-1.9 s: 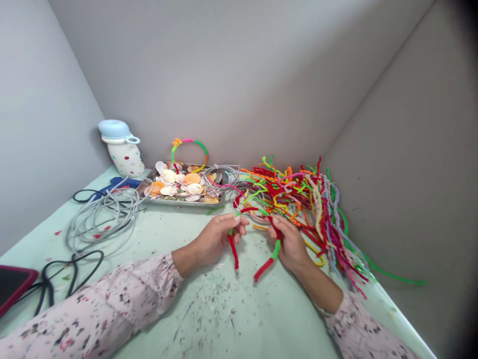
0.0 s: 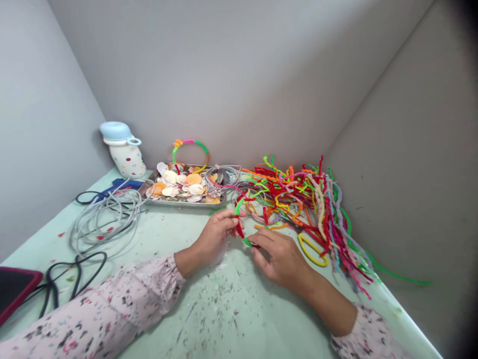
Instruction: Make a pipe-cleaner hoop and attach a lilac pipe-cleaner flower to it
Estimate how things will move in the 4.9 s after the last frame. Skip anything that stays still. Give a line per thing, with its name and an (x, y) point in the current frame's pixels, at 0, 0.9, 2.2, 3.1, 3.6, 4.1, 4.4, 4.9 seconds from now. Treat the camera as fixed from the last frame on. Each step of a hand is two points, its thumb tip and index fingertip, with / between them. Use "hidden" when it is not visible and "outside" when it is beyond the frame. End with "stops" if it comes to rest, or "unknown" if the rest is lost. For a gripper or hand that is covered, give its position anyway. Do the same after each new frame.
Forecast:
red and green pipe-cleaner hoop: (251, 217) (256, 226) (248, 220) (250, 217) (235, 222) (236, 219) (237, 218) (241, 221)
scissors with yellow and red handles: (306, 240) (306, 240) (306, 240) (296, 227) (303, 234) (304, 240) (284, 239) (265, 237)
left hand: (240, 222)/(246, 214) (250, 235)/(257, 226) (242, 224)/(248, 205) (242, 212)/(246, 220) (236, 201)/(241, 211) stops
right hand: (256, 249)/(247, 242) (261, 237)/(257, 240) (252, 249)/(250, 249) (306, 234)/(298, 228) (309, 236)/(302, 223) (305, 247)/(291, 228) (285, 242)/(270, 225) (270, 251)/(259, 224)

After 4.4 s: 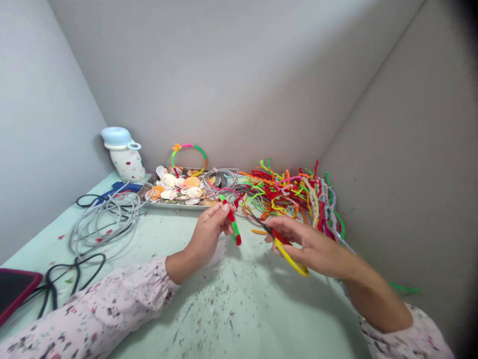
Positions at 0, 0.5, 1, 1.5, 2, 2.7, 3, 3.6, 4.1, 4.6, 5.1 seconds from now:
red and green pipe-cleaner hoop: (233, 221) (236, 224) (241, 227) (241, 227) (241, 228) (242, 228) (242, 228) (238, 223) (236, 219) (240, 220) (240, 220)
scissors with yellow and red handles: (278, 241) (259, 240) (259, 241) (262, 239) (265, 234) (259, 240) (261, 239) (282, 233) (287, 243) (288, 242) (294, 244)
left hand: (231, 206)/(236, 212) (232, 206)/(237, 211) (237, 212)/(242, 214) (235, 210)/(242, 213) (235, 210)/(241, 212) (236, 211)/(241, 212) (236, 211)/(241, 213) (226, 208)/(228, 210) (222, 205)/(224, 205) (223, 207)/(224, 208) (224, 204)/(229, 209)
right hand: (278, 245)/(265, 227) (265, 253)/(254, 226) (265, 251)/(253, 225) (270, 249)/(256, 226) (272, 243)/(260, 222) (266, 251)/(255, 227) (269, 249)/(256, 228) (289, 237)/(276, 225) (292, 244)/(282, 240) (283, 235)/(271, 227) (255, 245)/(250, 246)

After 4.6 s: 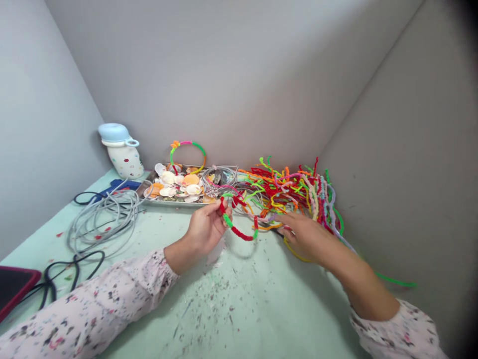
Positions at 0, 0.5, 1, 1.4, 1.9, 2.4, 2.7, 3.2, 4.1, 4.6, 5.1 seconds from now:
red and green pipe-cleaner hoop: (239, 216) (239, 216) (251, 207) (250, 208) (244, 210) (247, 208) (247, 211) (250, 213) (325, 164) (284, 182) (249, 221)
scissors with yellow and red handles: (287, 237) (295, 238) (307, 239) stops
left hand: (222, 203)/(223, 204) (223, 200)/(229, 205) (239, 217)/(237, 225) (227, 209)/(229, 211) (226, 212)/(225, 221) (226, 213)/(228, 221) (249, 238)/(249, 240) (243, 231)/(242, 242) (229, 205)/(228, 206) (236, 183)/(241, 187) (234, 206)/(234, 219)
right hand: (282, 231)/(270, 223) (254, 241)/(249, 242) (258, 231)/(253, 231) (257, 234)/(252, 233) (257, 236)/(251, 232) (258, 231)/(251, 227) (258, 231)/(251, 225) (260, 229)/(253, 221) (350, 183)/(340, 181) (309, 190)/(302, 192) (267, 220)/(266, 228)

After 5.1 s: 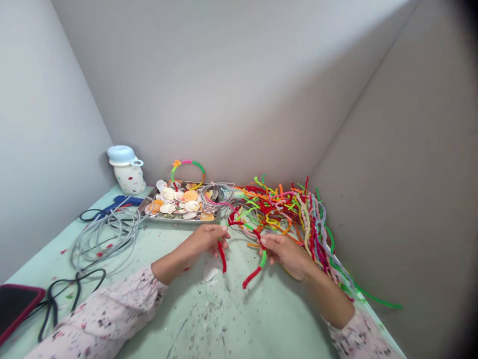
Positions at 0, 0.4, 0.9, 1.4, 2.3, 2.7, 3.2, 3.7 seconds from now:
red and green pipe-cleaner hoop: (243, 239) (237, 264) (238, 269) stops
right hand: (259, 239)/(259, 247) (253, 255)/(258, 264) (254, 261)/(260, 267) (260, 237)/(271, 254) (267, 234)/(275, 250) (270, 231)/(272, 242) (270, 223)/(268, 223) (270, 231)/(266, 217)

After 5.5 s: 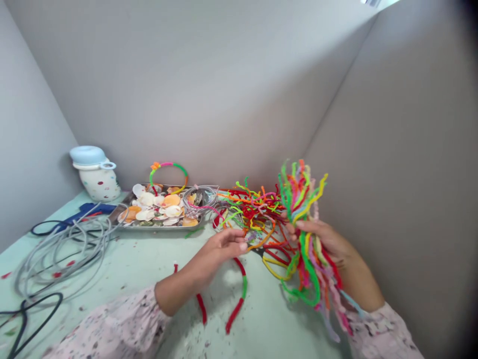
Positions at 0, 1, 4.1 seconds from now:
bundle of multicoloured pipe cleaners: (308, 244) (240, 263) (211, 247)
left hand: (247, 246)/(248, 236) (248, 241)/(249, 242) (222, 217)/(224, 218)
right hand: (294, 225)/(287, 233) (233, 274)/(228, 237) unknown

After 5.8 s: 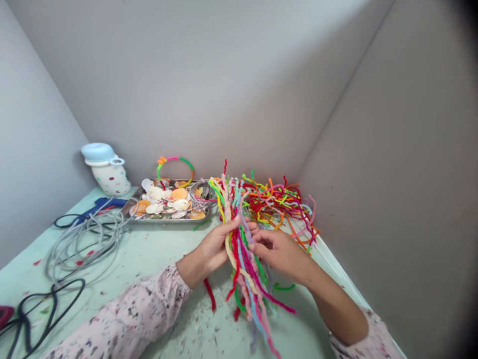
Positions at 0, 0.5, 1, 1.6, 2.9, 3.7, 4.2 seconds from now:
bundle of multicoloured pipe cleaners: (239, 247) (239, 247) (238, 245) (224, 227) (238, 242) (232, 246) (228, 240)
magenta pipe cleaner: (255, 274) (254, 267) (256, 246) (280, 235) (297, 216) hidden hidden
lilac pipe cleaner: hidden hidden hidden hidden (250, 252) (291, 214) (352, 207)
left hand: (241, 220)/(250, 220) (240, 219)/(249, 222) (247, 228)/(246, 227) (231, 208)/(233, 204) (252, 231)/(253, 229) (240, 223)/(234, 226) (236, 218)/(231, 221)
right hand: (251, 246)/(251, 254) (251, 242)/(255, 246) (253, 241)/(258, 250) (273, 221)/(273, 229) (250, 237)/(252, 245) (292, 209)/(293, 219) (348, 205)/(349, 214)

